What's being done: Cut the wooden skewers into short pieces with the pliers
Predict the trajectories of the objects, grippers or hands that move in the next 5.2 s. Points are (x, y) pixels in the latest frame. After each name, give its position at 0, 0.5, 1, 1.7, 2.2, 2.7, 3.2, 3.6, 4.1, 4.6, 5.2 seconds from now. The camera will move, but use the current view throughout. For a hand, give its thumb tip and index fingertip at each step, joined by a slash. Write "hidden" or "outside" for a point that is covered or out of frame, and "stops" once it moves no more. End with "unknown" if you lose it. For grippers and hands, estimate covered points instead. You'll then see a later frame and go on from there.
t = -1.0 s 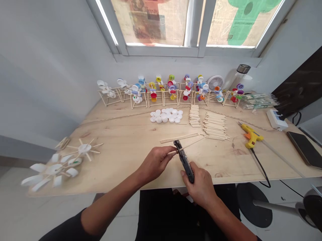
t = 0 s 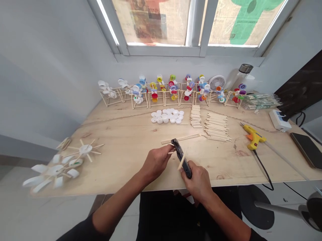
black cutting pliers: (182, 159) (196, 153) (201, 157) (232, 173) (253, 182) (250, 184) (239, 184) (231, 180) (225, 177) (222, 177) (225, 180)
wooden skewer: (181, 162) (161, 208) (186, 212) (192, 187) hidden hidden hidden hidden hidden hidden hidden
wooden skewer: (180, 138) (180, 138) (180, 138) (180, 138) (180, 138) (180, 138) (180, 138) (182, 134) (178, 125) (158, 135) (165, 139)
left hand: (171, 152)/(174, 153) (175, 152)/(176, 151) (182, 209)/(183, 210) (186, 188)/(190, 185) (221, 146)/(221, 144) (222, 144)/(221, 144) (206, 143)/(207, 142) (177, 140)/(177, 140) (170, 136)/(171, 137) (165, 144)/(167, 144) (171, 151)/(173, 150)
right hand: (182, 169)/(186, 174) (189, 165)/(190, 169) (192, 164)/(193, 168) (220, 177)/(214, 176) (240, 183)/(233, 183) (236, 185)/(231, 189) (227, 186)/(222, 188) (219, 184)/(214, 186) (212, 183)/(209, 182) (209, 182)/(207, 183) (212, 187)/(209, 187)

